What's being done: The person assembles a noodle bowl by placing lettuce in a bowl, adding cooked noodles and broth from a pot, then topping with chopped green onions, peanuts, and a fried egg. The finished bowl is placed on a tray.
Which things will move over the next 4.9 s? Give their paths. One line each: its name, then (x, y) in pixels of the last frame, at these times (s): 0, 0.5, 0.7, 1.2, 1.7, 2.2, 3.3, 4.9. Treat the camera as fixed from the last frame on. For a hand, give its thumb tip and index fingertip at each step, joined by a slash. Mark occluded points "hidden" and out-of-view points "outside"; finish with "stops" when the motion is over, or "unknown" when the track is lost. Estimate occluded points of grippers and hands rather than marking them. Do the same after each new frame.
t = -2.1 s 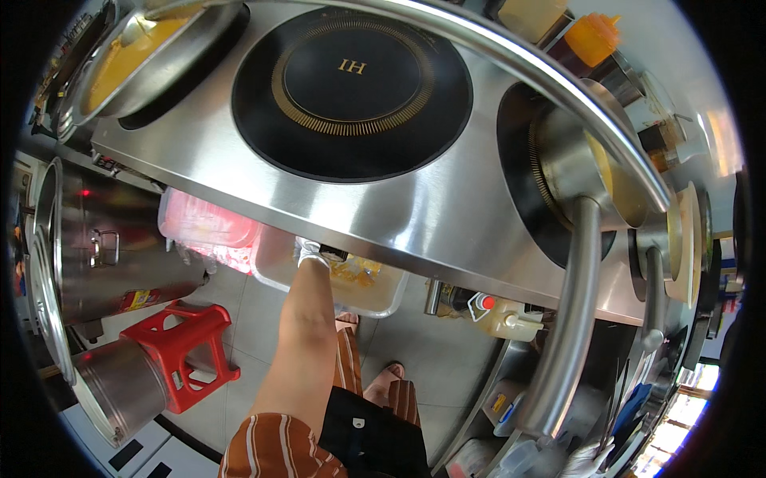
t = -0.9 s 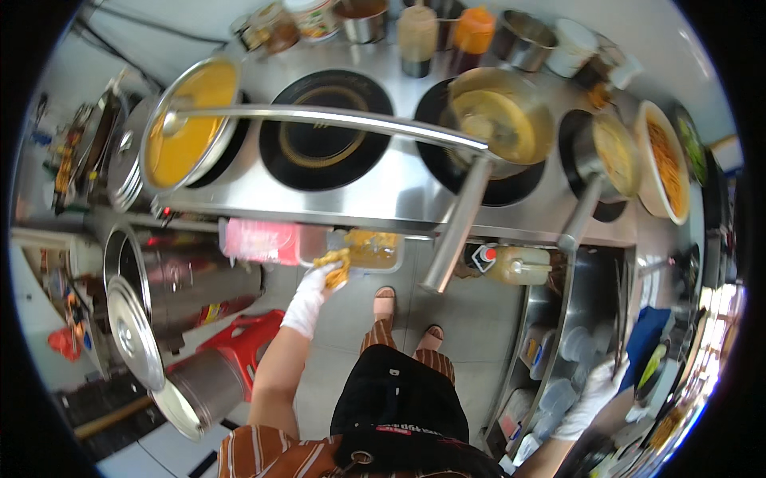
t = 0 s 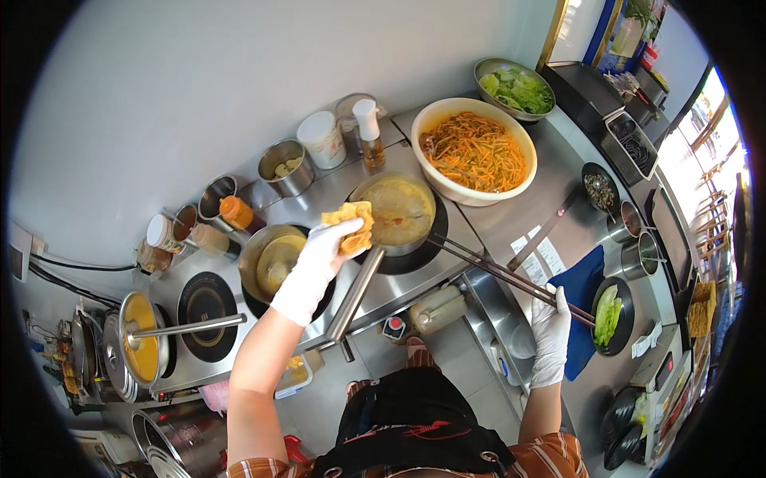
long brown chopsticks: (515, 278) (512, 248) (473, 252) (458, 259) (458, 282) (458, 268) (481, 233) (513, 259)
handful of yellow tofu skin pieces: (351, 226) (392, 207) (392, 207) (392, 207) (392, 207) (392, 207) hidden hidden
left hand: (360, 221)/(360, 211) (356, 218)/(349, 210) (306, 333)/(309, 312) (292, 397)/(301, 395) (278, 379)/(281, 381) (311, 399)/(312, 402) (337, 400)/(339, 403) (427, 301)/(426, 309)
right hand: (564, 288)/(553, 288) (540, 246)/(527, 247) (469, 258)/(463, 248) (455, 255)/(449, 250) (456, 276)/(452, 269) (451, 263)/(447, 256) (470, 231)/(464, 224) (517, 259)/(514, 249)

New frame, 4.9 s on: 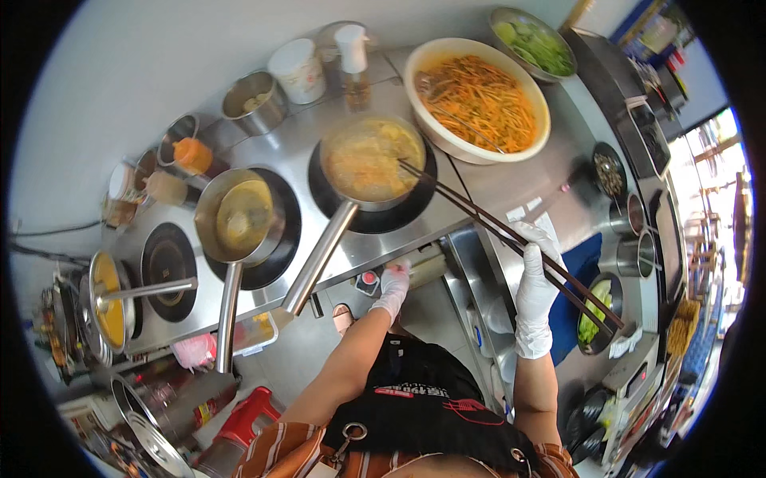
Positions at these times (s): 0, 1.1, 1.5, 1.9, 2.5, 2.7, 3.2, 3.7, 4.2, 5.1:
steel saucepan with long handle: (371, 163) (371, 163) (371, 163) (373, 162) (370, 161) (371, 163) (310, 177) (177, 246) (163, 255) (167, 247)
long brown chopsticks: (515, 241) (475, 211) (466, 211) (482, 206) (478, 193) (472, 206) (440, 226) (299, 269) (279, 281) (283, 281)
long steel ladle: (144, 290) (145, 308) stops
cooked white noodles with vegetables: (369, 163) (369, 163) (369, 163) (368, 162) (368, 163) (369, 162) (305, 184) (170, 258) (159, 265) (166, 256)
left hand: (405, 260)/(402, 268) (206, 320)/(196, 304) (198, 356)/(173, 332) (318, 282)/(305, 265) (351, 254)/(358, 256) (373, 266)/(374, 261) (302, 325)/(308, 313) (193, 362)/(201, 349) (177, 354)/(183, 348) (170, 344)/(177, 340)
right hand: (521, 243)/(518, 229) (475, 209)/(473, 196) (452, 204)/(448, 197) (463, 196)/(458, 191) (466, 188)/(462, 179) (467, 209)/(462, 194) (440, 242)/(434, 219) (304, 286)/(288, 270) (281, 294)/(265, 280) (280, 290)/(266, 277)

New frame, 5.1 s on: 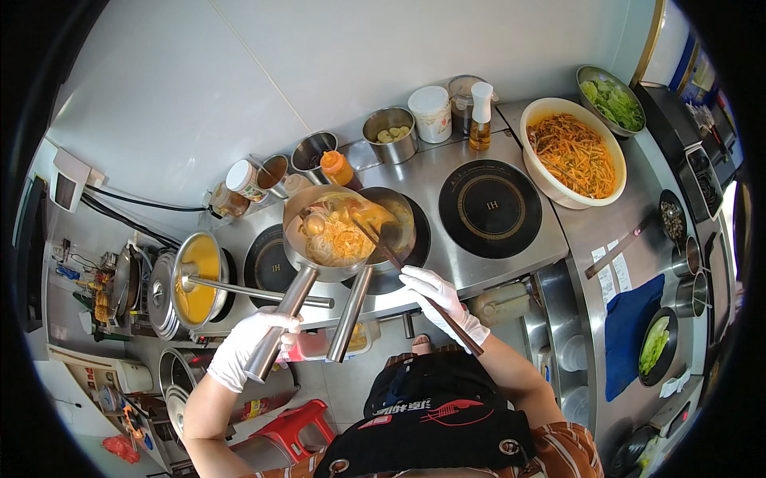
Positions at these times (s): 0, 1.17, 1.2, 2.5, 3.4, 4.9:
steel saucepan with long handle: (332, 232) (337, 229) (337, 229) (645, 311) (675, 321) (671, 315)
long brown chopsticks: (418, 284) (419, 283) (418, 283) (636, 422) (659, 406) (667, 398)
red sausage: hidden hidden hidden (668, 292) (696, 315) (691, 311)
cooked white noodles with vegetables: (336, 237) (344, 232) (344, 232) (666, 355) (691, 353) (687, 350)
left hand: (296, 322)/(300, 320) (296, 316)/(299, 314) (295, 317)/(298, 314) (569, 381)/(563, 370) (647, 357)/(642, 348) (636, 351)/(634, 338)
right hand: (411, 293)/(404, 278) (414, 293)/(407, 278) (413, 293)/(406, 278) (633, 411)/(645, 403) (661, 397)/(667, 390) (669, 390)/(672, 383)

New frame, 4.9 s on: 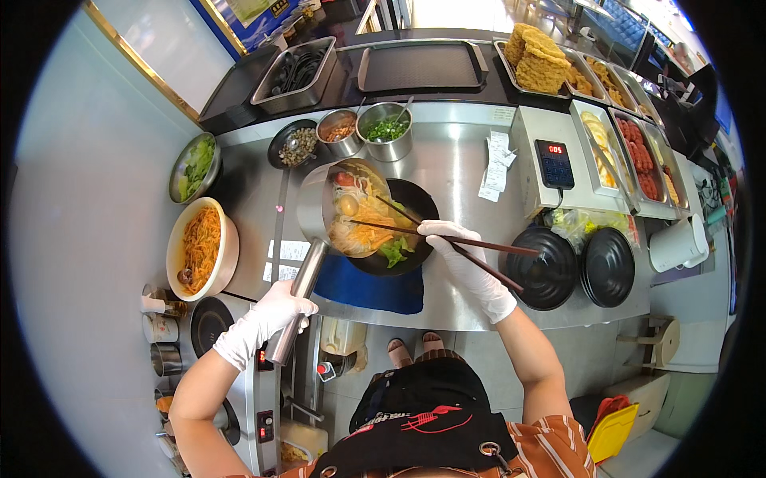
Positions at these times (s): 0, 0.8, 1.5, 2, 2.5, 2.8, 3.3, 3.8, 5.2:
steel saucepan with long handle: (343, 209) (360, 214) (354, 210) (347, 206) (357, 208) (371, 209) (347, 187) (343, 188) (342, 179)
long brown chopsticks: (448, 240) (461, 270) (469, 285) (468, 270) (458, 263) (462, 275) (447, 261) (464, 238) (470, 240)
red sausage: (343, 179) (370, 193) (359, 192) (350, 190) (360, 191) (362, 195) (366, 203) (364, 203) (380, 209)
cooked white noodles with vegetables: (359, 220) (377, 229) (373, 224) (363, 221) (376, 224) (389, 230) stops
left hand: (315, 308)/(307, 300) (323, 315)/(312, 303) (316, 310)/(306, 296) (310, 309)/(302, 296) (317, 310)/(308, 296) (319, 311)/(309, 296) (300, 293)/(289, 277) (297, 295)/(285, 278) (293, 283)/(282, 270)
right hand: (430, 240)/(424, 232) (437, 261)/(437, 252) (451, 279)/(447, 273) (457, 270)/(452, 264) (434, 267)/(433, 254) (435, 264)/(433, 256) (428, 261)/(425, 251) (440, 231)/(435, 218) (456, 235)/(452, 230)

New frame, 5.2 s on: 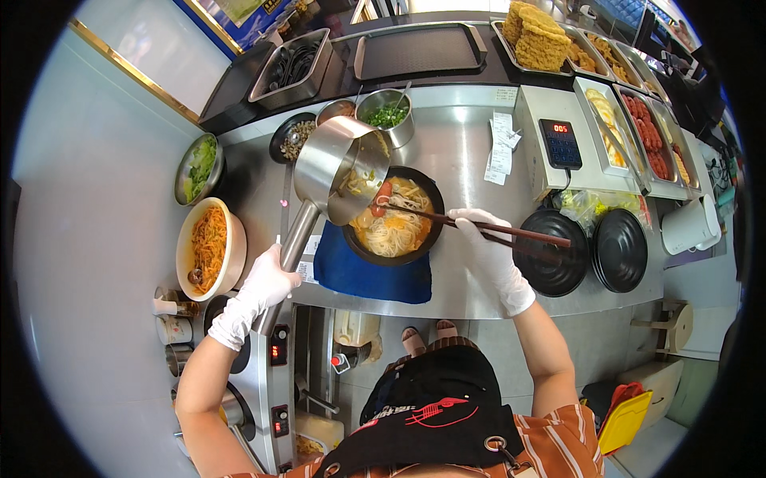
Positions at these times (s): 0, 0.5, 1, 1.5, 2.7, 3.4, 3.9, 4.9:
steel saucepan with long handle: (341, 170) (337, 168) (338, 167) (355, 174) (366, 173) (333, 172) (261, 229) (216, 358)
long brown chopsticks: (474, 226) (459, 259) (466, 286) (448, 241) (481, 280) (506, 261) (440, 193) (450, 145)
left hand: (297, 277)/(286, 265) (294, 278)/(282, 264) (295, 280)/(284, 263) (292, 286)/(282, 267) (301, 288)/(292, 266) (296, 301)/(289, 286) (288, 361)/(290, 345) (292, 425)/(298, 413)
right hand: (459, 221)/(455, 216) (442, 260)/(437, 245) (450, 284)/(443, 270) (433, 242)/(425, 227) (469, 275)/(455, 262) (491, 253)/(485, 240) (418, 192)/(414, 187) (443, 135)/(443, 135)

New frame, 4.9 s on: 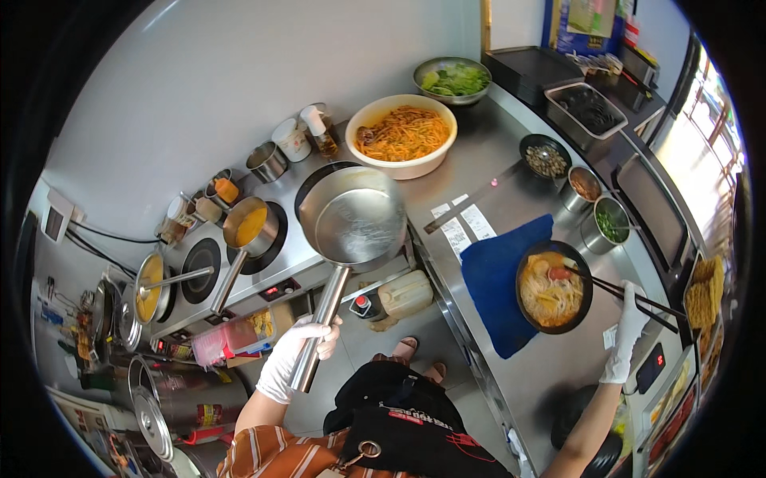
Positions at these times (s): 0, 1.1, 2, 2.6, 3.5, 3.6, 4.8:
steel saucepan with long handle: (353, 219) (309, 193) stops
long brown chopsticks: (622, 294) (626, 293) (612, 296) (615, 293) (614, 319) (605, 317) (611, 343)
left hand: (326, 328)/(339, 323) (295, 248)/(302, 250) (298, 246)/(307, 252) (261, 241)/(259, 237) (316, 270)/(314, 258) (322, 270)/(320, 257) (339, 269)/(339, 258)
right hand: (627, 284)/(626, 283) (629, 281)/(624, 285) (611, 279)/(608, 285) (610, 275)/(608, 276) (607, 309)/(605, 306) (600, 309)/(598, 306) (615, 340)/(613, 335)

